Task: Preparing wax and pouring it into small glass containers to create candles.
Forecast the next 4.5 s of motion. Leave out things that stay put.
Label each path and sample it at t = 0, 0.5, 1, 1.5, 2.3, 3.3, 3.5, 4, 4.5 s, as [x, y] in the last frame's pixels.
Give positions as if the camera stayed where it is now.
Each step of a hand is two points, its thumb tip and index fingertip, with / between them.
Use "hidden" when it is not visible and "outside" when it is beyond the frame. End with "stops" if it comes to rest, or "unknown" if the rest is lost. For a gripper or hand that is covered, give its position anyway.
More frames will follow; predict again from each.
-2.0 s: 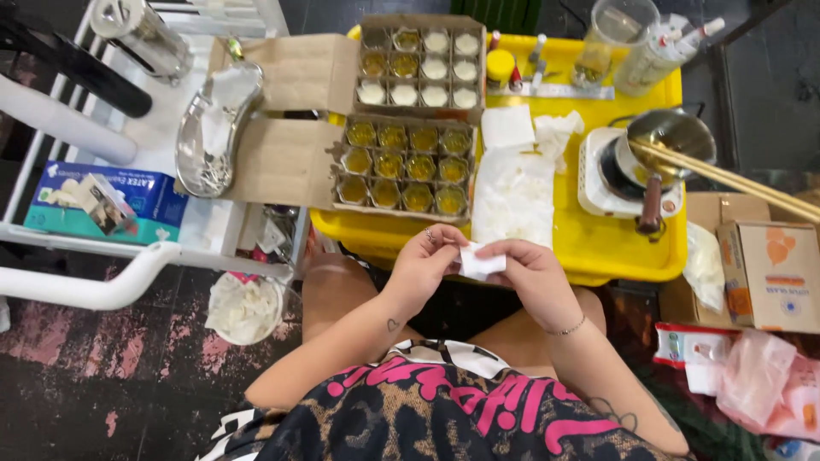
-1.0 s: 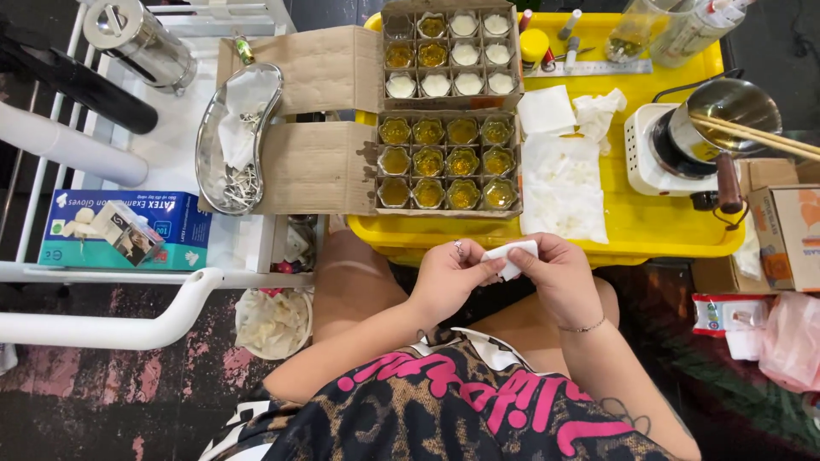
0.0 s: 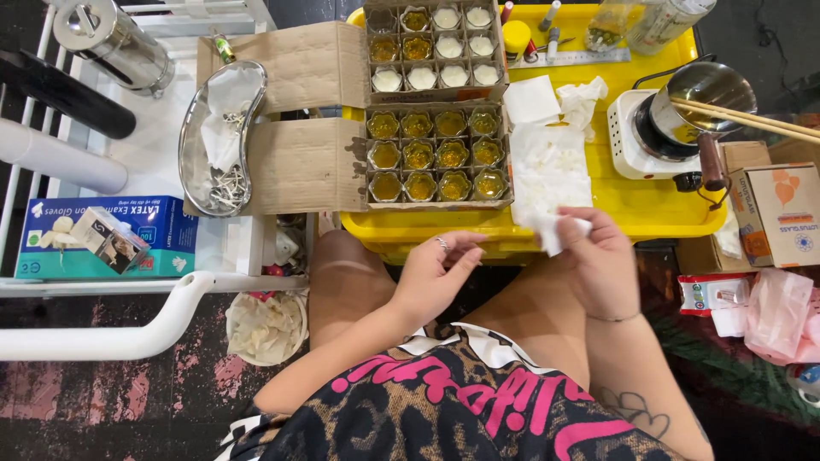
white paper tissue: [556, 230] [595, 218] [586, 207] [555, 231] [511, 260] [507, 252] [513, 250] [514, 245] [515, 260]
left hand: [478, 256]/[483, 243] [453, 230]/[455, 223] [467, 232]/[470, 226] [504, 238]/[503, 222] [488, 244]/[496, 251] [478, 244]/[485, 246] [476, 245]/[486, 245] [479, 246]/[488, 223] [493, 249]/[500, 230]
right hand: [567, 225]/[562, 214] [592, 213]/[605, 193] [584, 206]/[583, 184] [558, 219]/[553, 209] [534, 263]/[522, 248] [528, 268]/[537, 231] [529, 267]/[536, 219] [559, 243]/[534, 215] [534, 263]/[507, 240]

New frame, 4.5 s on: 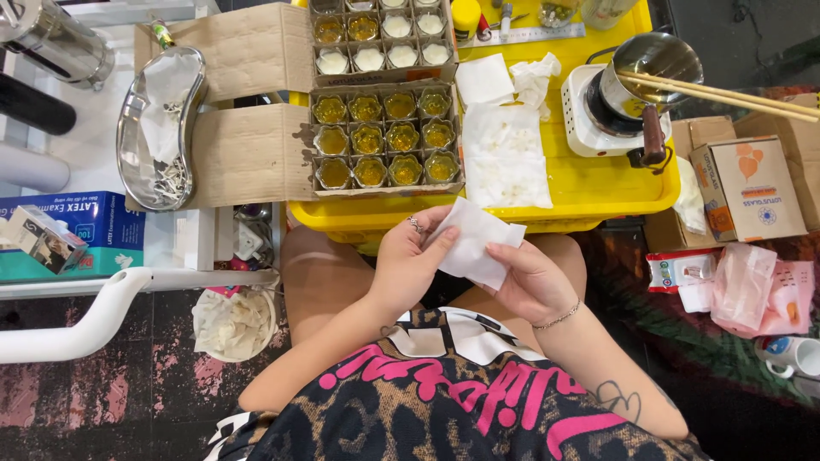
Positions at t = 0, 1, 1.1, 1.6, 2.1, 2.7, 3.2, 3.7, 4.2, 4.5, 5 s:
white paper tissue: [477, 242] [537, 194] [541, 194] [548, 200] [544, 202] [548, 201] [509, 172] [504, 211] [496, 257] [513, 252] [511, 258]
small glass cup of yellow wax: [436, 102] [436, 102] [436, 102] [436, 102] [439, 90] [440, 86] [494, 123] [491, 184] [481, 240] [480, 256] [475, 251]
left hand: [453, 230]/[461, 211] [444, 112]/[419, 96] [443, 112]/[418, 98] [444, 112]/[411, 91] [443, 116]/[413, 102] [447, 112]/[414, 90] [491, 156]/[466, 122] [495, 215]/[479, 165] [491, 261]/[472, 221] [491, 276]/[472, 235] [485, 268]/[468, 238]
right hand: [495, 244]/[470, 222] [563, 196]/[550, 178] [566, 197]/[554, 180] [569, 199]/[557, 181] [564, 203]/[552, 185] [567, 203]/[555, 185] [532, 151]/[500, 134] [534, 168]/[475, 161] [523, 226]/[484, 213] [541, 238]/[502, 218] [530, 252]/[493, 233]

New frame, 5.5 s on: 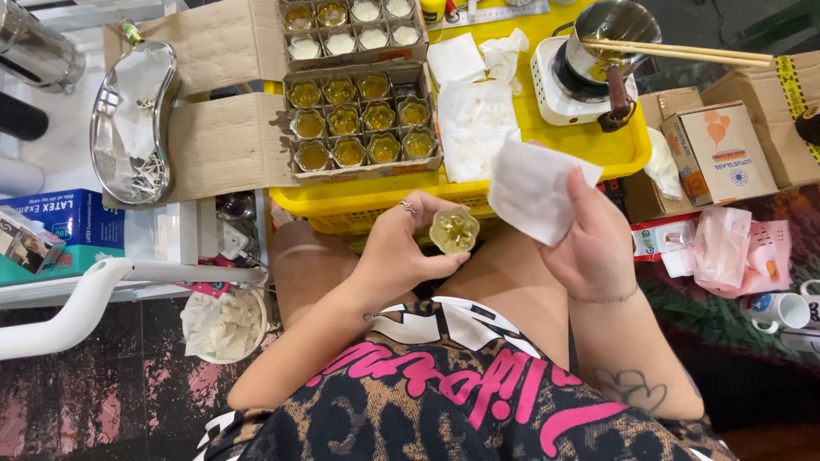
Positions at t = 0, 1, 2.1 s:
white paper tissue: [538, 188] [449, 228] [491, 206]
small glass cup of yellow wax: [454, 230] [474, 257] [466, 245]
left hand: [464, 254]/[456, 212] [478, 288]/[477, 246] [470, 277]/[471, 218]
right hand: [577, 168]/[534, 148] [463, 213]/[467, 223] [528, 170]/[490, 174]

